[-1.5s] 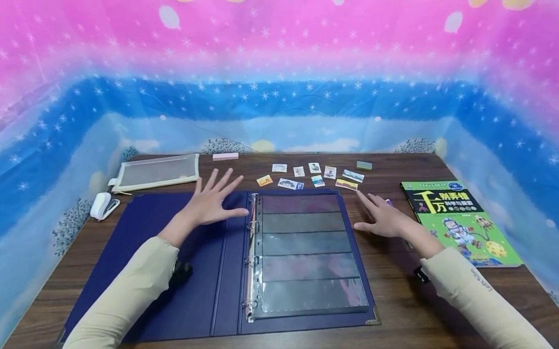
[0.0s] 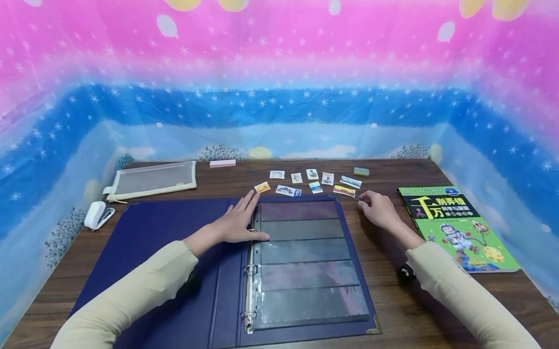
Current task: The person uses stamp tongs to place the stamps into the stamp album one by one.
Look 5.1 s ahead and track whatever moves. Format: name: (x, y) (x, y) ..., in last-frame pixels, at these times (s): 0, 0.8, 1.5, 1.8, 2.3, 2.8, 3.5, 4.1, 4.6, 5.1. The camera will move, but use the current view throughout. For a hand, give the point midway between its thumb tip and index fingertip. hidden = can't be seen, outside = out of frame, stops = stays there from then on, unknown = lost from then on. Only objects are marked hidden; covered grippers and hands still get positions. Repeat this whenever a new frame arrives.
metal stamp tongs: (356, 199) (360, 194) (358, 195) (358, 194) (342, 182) (313, 182) (310, 186) (306, 190) (299, 198) (296, 205)
long yellow and red stamp: (344, 191) (344, 191) (342, 191) (340, 191) (323, 179) (293, 184) (289, 187) (287, 196) (282, 206) (281, 213)
left hand: (259, 212) (259, 212) (259, 213) (259, 213) (275, 209) (276, 210) (274, 207) (271, 202) stops
right hand: (351, 199) (354, 194) (352, 195) (352, 194) (338, 184) (310, 185) (306, 186) (303, 190) (296, 196) (294, 202)

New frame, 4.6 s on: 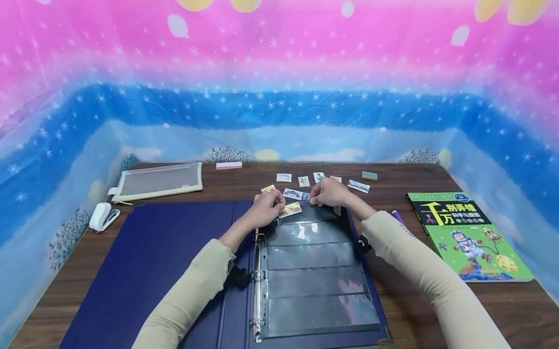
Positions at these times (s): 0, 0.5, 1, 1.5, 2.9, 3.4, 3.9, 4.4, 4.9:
metal stamp tongs: (307, 202) (304, 208) (305, 205) (303, 207) (307, 194) (287, 184) (284, 185) (281, 187) (285, 184)
left hand: (280, 203) (280, 204) (280, 204) (280, 204) (280, 211) (286, 227) stops
right hand: (303, 199) (302, 206) (304, 202) (302, 204) (302, 193) (283, 184) (280, 184) (277, 186) (283, 180)

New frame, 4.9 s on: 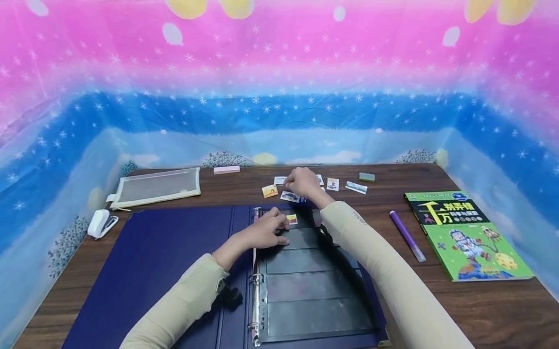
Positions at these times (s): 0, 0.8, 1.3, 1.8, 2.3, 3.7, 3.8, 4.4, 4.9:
metal stamp tongs: (283, 187) (318, 188) (323, 196) (321, 201) (321, 206) (323, 206) (325, 196) (331, 188) (331, 187)
small orange stamp: (270, 191) (304, 193) (309, 200) (307, 207) (309, 213) (310, 219) stops
left hand: (284, 233) (293, 215) (291, 217) (293, 214) (292, 214) (295, 216) stops
right hand: (280, 183) (315, 186) (320, 194) (317, 199) (318, 204) (318, 201) (321, 195) (327, 186) (327, 185)

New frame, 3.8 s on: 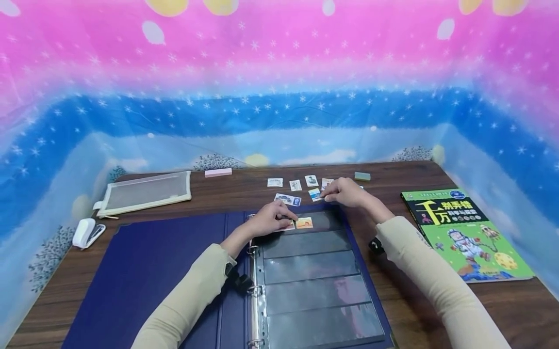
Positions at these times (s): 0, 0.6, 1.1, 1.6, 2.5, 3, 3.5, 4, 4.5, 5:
metal stamp tongs: (320, 198) (326, 188) (326, 188) (326, 189) (324, 199) (329, 206) (328, 210) (330, 210) (333, 197) (311, 197)
small blue, white and yellow stamp: (315, 194) (315, 194) (314, 194) (314, 195) (312, 205) (319, 214) (320, 219) stops
left hand: (289, 219) (289, 219) (290, 219) (289, 214) (288, 214) (289, 215) (288, 215) (287, 215) (284, 218) (275, 239)
right hand: (315, 196) (321, 187) (321, 186) (322, 188) (320, 197) (324, 203) (324, 204) (326, 205) (329, 195) (307, 196)

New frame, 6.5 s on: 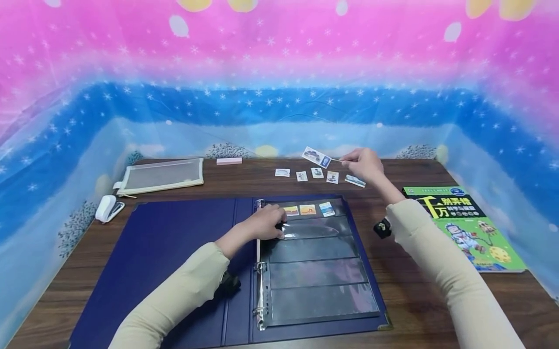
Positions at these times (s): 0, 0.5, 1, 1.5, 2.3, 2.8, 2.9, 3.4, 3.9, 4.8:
metal stamp tongs: (337, 160) (327, 186) (319, 202) (316, 207) (308, 217) (305, 221) (305, 220) (304, 219) (306, 202) (298, 171)
long white and dark blue stamp: (316, 157) (305, 190) (301, 210) (298, 216) (289, 226) (287, 229) stops
right hand: (334, 162) (322, 185) (314, 200) (313, 204) (304, 213) (300, 214) (300, 215) (300, 215) (304, 200) (294, 170)

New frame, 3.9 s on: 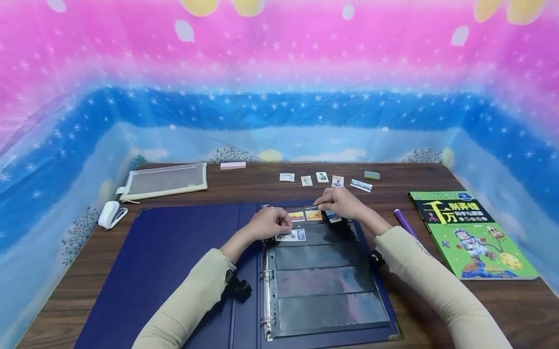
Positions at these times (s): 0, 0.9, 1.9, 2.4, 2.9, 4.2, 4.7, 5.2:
metal stamp tongs: (311, 207) (302, 175) (302, 172) (323, 191) (330, 216) (331, 216) (343, 187) (353, 179)
white stamp with pale grey picture: (286, 176) (286, 176) (288, 176) (309, 198) (316, 225) (319, 234) stops
right hand: (309, 204) (299, 174) (300, 172) (320, 189) (325, 212) (329, 211) (339, 188) (350, 180)

